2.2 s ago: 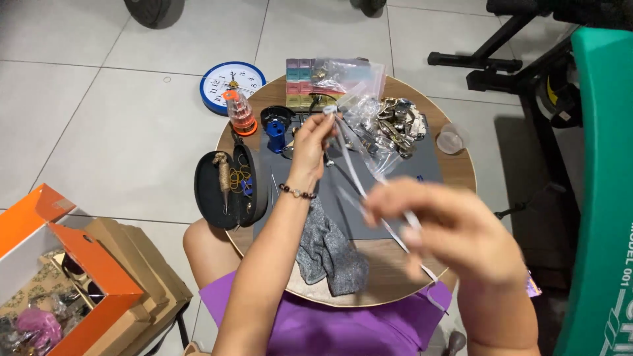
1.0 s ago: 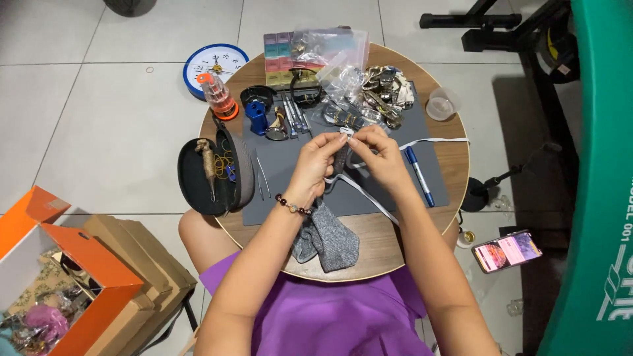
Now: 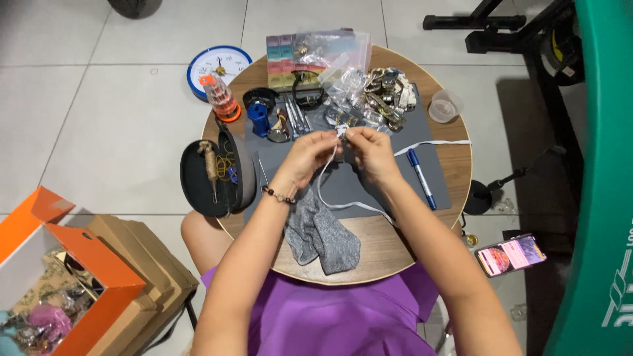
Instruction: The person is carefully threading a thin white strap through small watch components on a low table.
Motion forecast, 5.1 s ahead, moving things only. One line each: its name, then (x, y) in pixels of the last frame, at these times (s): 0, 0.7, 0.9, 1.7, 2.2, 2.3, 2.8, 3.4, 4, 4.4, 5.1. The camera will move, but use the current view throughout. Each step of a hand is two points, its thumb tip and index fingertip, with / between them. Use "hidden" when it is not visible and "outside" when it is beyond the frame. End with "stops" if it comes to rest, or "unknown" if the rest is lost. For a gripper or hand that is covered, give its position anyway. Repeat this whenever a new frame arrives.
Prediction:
white flat strap: (322, 176) (323, 164) (322, 168) (320, 165) (321, 161) (327, 162) (326, 164) (328, 166) (334, 163) (329, 164) (328, 165)
silver metal wristwatch: (341, 140) (342, 135) (341, 134) (330, 128) (335, 133) (336, 134) (335, 140) (341, 138) (343, 135) (337, 137) (333, 143)
left hand: (337, 138)/(339, 137) (332, 130)/(336, 136) (329, 127)/(337, 135) (324, 123)/(326, 121) (330, 130)/(332, 129) (335, 133)/(336, 132) (333, 135)/(335, 134) (336, 142)/(337, 132) (332, 144)/(338, 136) (335, 142)/(338, 133) (328, 137)/(332, 133)
right hand: (351, 134)/(348, 136) (346, 131)/(344, 133) (346, 129)/(344, 133) (335, 138)/(333, 144) (336, 137)/(336, 128) (339, 136)/(340, 130) (339, 136)/(339, 131) (338, 143)/(336, 136) (343, 141)/(341, 129) (342, 144)/(337, 127) (338, 140)/(339, 138)

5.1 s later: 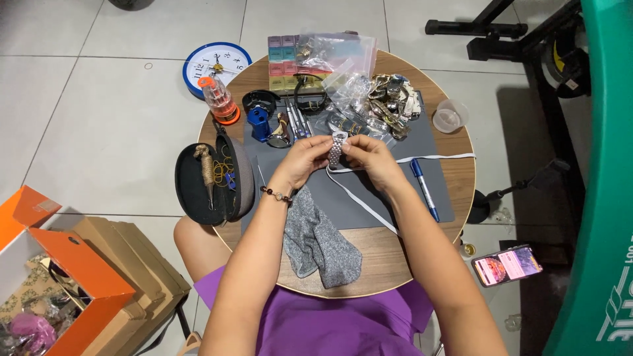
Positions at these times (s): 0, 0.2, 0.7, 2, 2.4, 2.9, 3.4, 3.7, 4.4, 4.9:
white flat strap: (330, 172) (332, 172) (334, 173) (344, 171) (342, 168) (357, 113) (378, 179) (379, 158) (342, 144) (371, 165)
silver metal wristwatch: (336, 149) (339, 149) (340, 149) (339, 141) (336, 130) (307, 129) (355, 154) (354, 140) (323, 134) (353, 144)
left hand: (332, 143)/(335, 138) (335, 147)/(339, 141) (330, 153)/(339, 140) (341, 142)/(342, 132) (340, 132)/(340, 121) (306, 131)/(310, 122) (353, 156)/(356, 154) (355, 143)/(354, 139) (325, 136)/(323, 134) (354, 147)/(354, 140)
right hand: (342, 147)/(342, 144) (346, 144)/(346, 145) (359, 140)/(354, 141) (345, 154)/(341, 145) (369, 130)/(359, 124) (558, 40)/(554, 41) (458, 185)/(452, 169) (336, 198)/(339, 179) (444, 290)/(434, 280) (320, 264)/(311, 243)

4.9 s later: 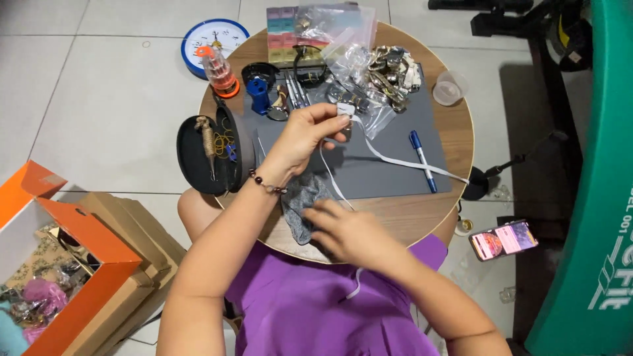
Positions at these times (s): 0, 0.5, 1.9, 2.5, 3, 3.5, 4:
white flat strap: (364, 136) (348, 139) (343, 139) (339, 138) (347, 128) (321, 148) (324, 149)
silver metal wristwatch: (346, 116) (333, 123) (330, 127) (323, 126) (330, 104) stops
grey cloth: (305, 206) (466, 224) (461, 262) (460, 131) (443, 125) (453, 139) (453, 139)
left hand: (346, 118)/(347, 112) (329, 125)/(333, 122) (326, 125)/(330, 124) (318, 125)/(323, 124) (333, 104)/(333, 103) (331, 112)/(331, 109) (327, 107)/(331, 108)
right hand: (315, 234)/(306, 215) (500, 238)/(493, 224) (484, 270)/(484, 267) (503, 124)/(495, 125) (438, 141)/(436, 129) (340, 118)/(338, 121) (338, 110)/(344, 111)

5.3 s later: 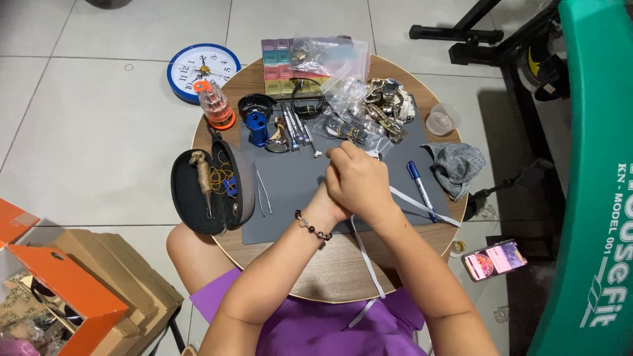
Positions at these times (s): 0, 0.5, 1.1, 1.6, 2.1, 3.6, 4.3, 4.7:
white flat strap: (393, 191) (337, 152) (353, 179) (368, 206) (371, 209) (376, 202) (385, 201) (381, 203)
silver metal wristwatch: hidden (343, 128) (356, 133) (351, 149) (353, 156) (347, 145) (343, 156) (344, 161)
left hand: (353, 154)/(362, 159) (341, 135)/(342, 135) (355, 138)/(362, 131) (344, 162)/(351, 149) (343, 161)/(354, 151) (345, 153)/(348, 140) (337, 147)/(336, 147) (339, 155)/(342, 155)
right hand: (334, 163)/(330, 158) (332, 189)/(324, 175) (363, 175)/(368, 166) (363, 166)/(355, 171) (359, 167)/(354, 176) (353, 158)/(352, 164) (353, 158)/(350, 155) (349, 157)/(344, 156)

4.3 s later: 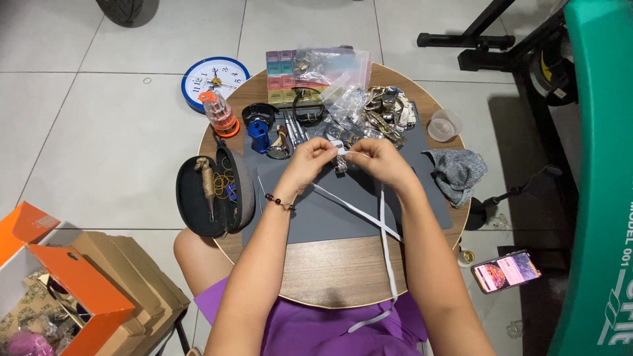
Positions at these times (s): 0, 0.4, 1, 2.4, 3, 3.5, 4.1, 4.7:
white flat strap: (382, 203) (378, 204) (374, 203) (366, 203) (345, 201) (352, 160) (332, 210) (341, 212)
silver metal wristwatch: (340, 158) (341, 164) (338, 157) (332, 145) (331, 144) (313, 138) (329, 153) (336, 154)
left hand: (335, 150)/(334, 150) (337, 157)/(340, 158) (339, 158)/(338, 149) (331, 143)/(331, 142) (329, 140)/(329, 138) (312, 132)/(314, 132) (332, 148)/(331, 142) (325, 150)/(329, 138)
right hand: (350, 160)/(347, 157) (345, 159)/(341, 158) (345, 150)/(343, 145) (333, 145)/(338, 144) (337, 159)/(345, 149) (442, 217)/(440, 225) (333, 138)/(338, 156) (346, 143)/(345, 151)

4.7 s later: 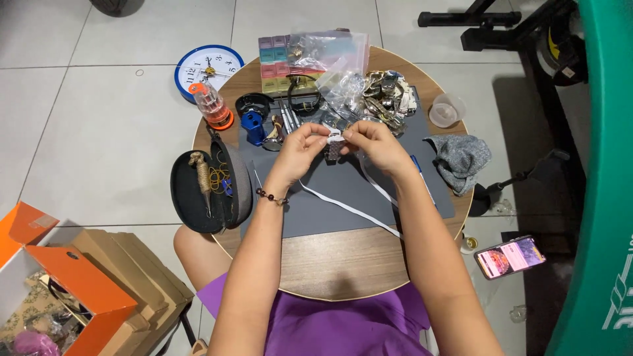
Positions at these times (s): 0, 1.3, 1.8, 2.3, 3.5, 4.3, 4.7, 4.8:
left hand: (324, 142)/(327, 129) (322, 136)/(325, 144) (329, 142)/(333, 137) stops
right hand: (344, 134)/(344, 142) (352, 124)/(349, 133) (367, 127)/(364, 137) (338, 149)/(338, 142) (351, 140)/(348, 144) (344, 135)/(342, 141) (344, 132)/(339, 133) (343, 133)/(338, 134)

